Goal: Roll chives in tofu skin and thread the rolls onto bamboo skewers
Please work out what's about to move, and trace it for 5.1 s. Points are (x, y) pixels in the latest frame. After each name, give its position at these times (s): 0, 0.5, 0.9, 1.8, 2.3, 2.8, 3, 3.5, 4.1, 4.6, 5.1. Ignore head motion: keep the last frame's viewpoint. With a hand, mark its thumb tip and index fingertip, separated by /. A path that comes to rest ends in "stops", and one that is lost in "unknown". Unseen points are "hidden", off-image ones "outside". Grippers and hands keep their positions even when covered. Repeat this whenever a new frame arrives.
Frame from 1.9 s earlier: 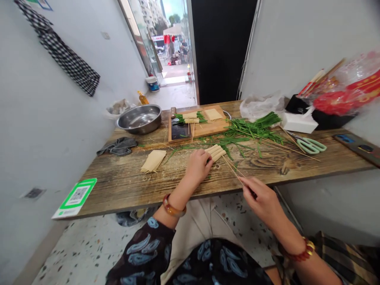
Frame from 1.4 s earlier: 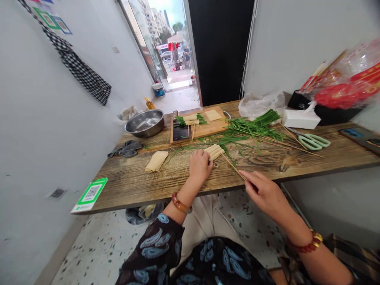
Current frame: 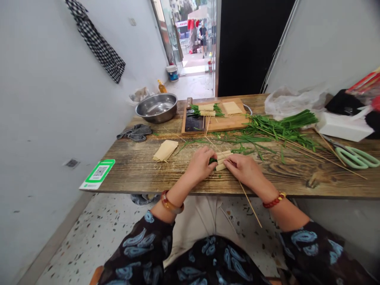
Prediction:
bamboo skewer: (214, 149) (210, 146) (212, 144) (213, 144) (211, 146) (254, 155) (252, 172) (235, 190) (237, 184) stops
right hand: (226, 162)/(229, 168) (223, 159)/(225, 162) (222, 158)/(226, 162) (220, 160)/(225, 162) (221, 160)/(225, 160) (259, 175)/(254, 161) (264, 198)/(257, 182) (249, 221)/(240, 208) (248, 212)/(241, 198) (254, 202)/(245, 189) (254, 204)/(244, 190)

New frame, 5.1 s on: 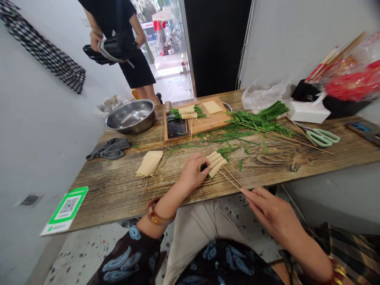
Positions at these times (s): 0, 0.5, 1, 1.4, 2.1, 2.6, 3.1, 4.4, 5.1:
skewered tofu skin chive rolls: (216, 163) (216, 163) (216, 163) (216, 163) (216, 163) (216, 162) (213, 163) (209, 176) (207, 186)
bamboo skewer: (233, 183) (233, 183) (232, 182) (231, 182) (229, 179) (229, 178) (229, 180) (232, 199) (230, 209)
left hand: (209, 167)/(209, 168) (210, 167)/(210, 168) (209, 168)/(210, 169) (210, 168)/(210, 170) (210, 167)/(211, 170) (210, 167)/(210, 170) (199, 157)/(203, 157) (198, 181)/(200, 171) (196, 193)/(195, 180)
right hand: (251, 202)/(239, 190) (251, 202)/(239, 190) (249, 201)/(238, 189) (246, 198)/(237, 191) (245, 190)/(238, 191) (244, 188)/(242, 194) (241, 189)/(235, 189) (251, 219)/(238, 208) (250, 231)/(236, 220)

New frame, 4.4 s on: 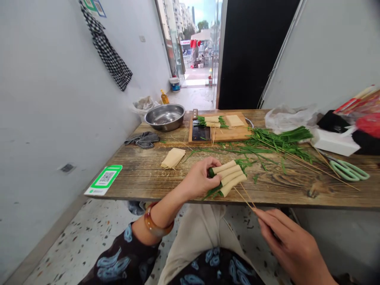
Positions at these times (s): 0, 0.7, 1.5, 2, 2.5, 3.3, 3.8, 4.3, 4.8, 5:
skewered tofu skin chive rolls: (229, 177) (228, 183) (226, 184) (228, 184) (227, 184) (228, 184) (227, 187) (227, 189) (230, 191) (230, 191)
bamboo skewer: (246, 202) (244, 210) (244, 211) (246, 212) (243, 211) stops
left hand: (219, 178)/(222, 170) (218, 185)/(219, 175) (222, 185)/(218, 175) (226, 193)/(220, 177) (226, 189)/(220, 177) (227, 190)/(220, 179) (220, 185)/(214, 182) (218, 190)/(213, 189) (219, 195)/(217, 195) (219, 195)/(217, 196)
right hand: (263, 223)/(252, 211) (261, 233)/(249, 220) (264, 237)/(250, 221) (261, 236)/(249, 220) (257, 233)/(246, 218) (254, 224)/(243, 214) (255, 225)/(244, 217) (255, 223)/(246, 215) stops

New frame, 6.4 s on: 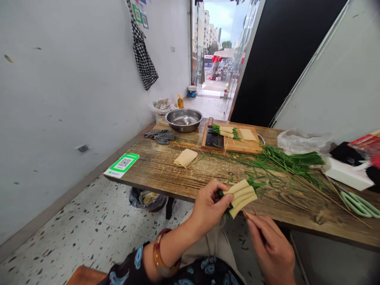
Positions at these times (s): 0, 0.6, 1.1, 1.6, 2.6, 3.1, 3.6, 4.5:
skewered tofu skin chive rolls: (240, 197) (235, 192) (235, 191) (234, 190) (236, 201) (232, 196) (260, 173) (226, 127)
bamboo skewer: (244, 212) (238, 209) (237, 208) (235, 203) (242, 224) (236, 219) (266, 195) (222, 140)
left hand: (233, 198)/(229, 196) (235, 187)/(232, 181) (235, 184)/(232, 180) (235, 183)/(232, 180) (246, 191)/(241, 191) (240, 185)/(237, 185) (230, 162)/(235, 170) (237, 179)/(240, 182)
right hand: (251, 225)/(243, 215) (244, 224)/(237, 211) (241, 220)/(235, 211) (239, 211)/(231, 203) (249, 223)/(239, 218) (240, 230)/(230, 221) (272, 212)/(263, 213) (230, 135)/(229, 139)

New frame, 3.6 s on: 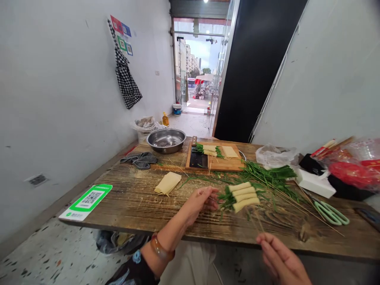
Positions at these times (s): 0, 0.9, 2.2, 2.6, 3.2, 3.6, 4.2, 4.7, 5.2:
skewered tofu skin chive rolls: (244, 196) (210, 148) stops
bamboo skewer: (252, 222) (206, 161) (207, 157) stops
tofu skin sheet: (168, 183) (168, 183) (172, 181) (172, 178) (178, 179) (213, 200) (220, 198) (217, 203) (217, 203)
left hand: (214, 188)/(220, 194) (224, 203)/(227, 206) (171, 191)/(171, 185) (168, 179)/(167, 182) (179, 177)/(178, 182) (200, 198)/(203, 196) (224, 214)/(226, 210) (227, 183)/(228, 184) (224, 181)/(225, 185)
right hand: (260, 242)/(252, 243) (213, 156)/(213, 159) (230, 216)/(225, 208) (231, 212)/(225, 205) (232, 215)/(227, 208) (235, 211)/(230, 206) (241, 204)/(235, 201) (252, 190)/(253, 177) (257, 188)/(258, 189)

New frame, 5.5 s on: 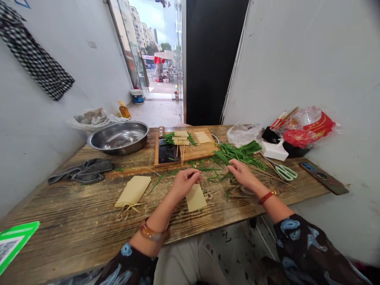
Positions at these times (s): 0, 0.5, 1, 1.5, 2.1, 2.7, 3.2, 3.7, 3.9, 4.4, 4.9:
small bunch of chives: (224, 160) (195, 175) (191, 172) (195, 166) (193, 170) (189, 174) (199, 171) (202, 167) (200, 165) (199, 163) (197, 164)
left hand: (201, 173)/(202, 177) (204, 175)/(210, 175) (196, 168)/(199, 171) (200, 170)/(200, 173) (197, 169)/(198, 172) (196, 169)/(197, 172) (202, 172)/(202, 172) (204, 173)/(203, 175) (203, 171)/(200, 173) (203, 170)/(195, 176) (201, 169)/(199, 174)
right hand: (228, 166)/(227, 169) (200, 179)/(197, 177) (200, 192)/(200, 179) (226, 178)/(221, 174) (218, 189)/(215, 188) (197, 198)/(200, 207) (204, 181)/(203, 187) (206, 185)/(206, 188) (240, 165)/(237, 164) (257, 160)/(257, 161) (263, 150)/(262, 157)

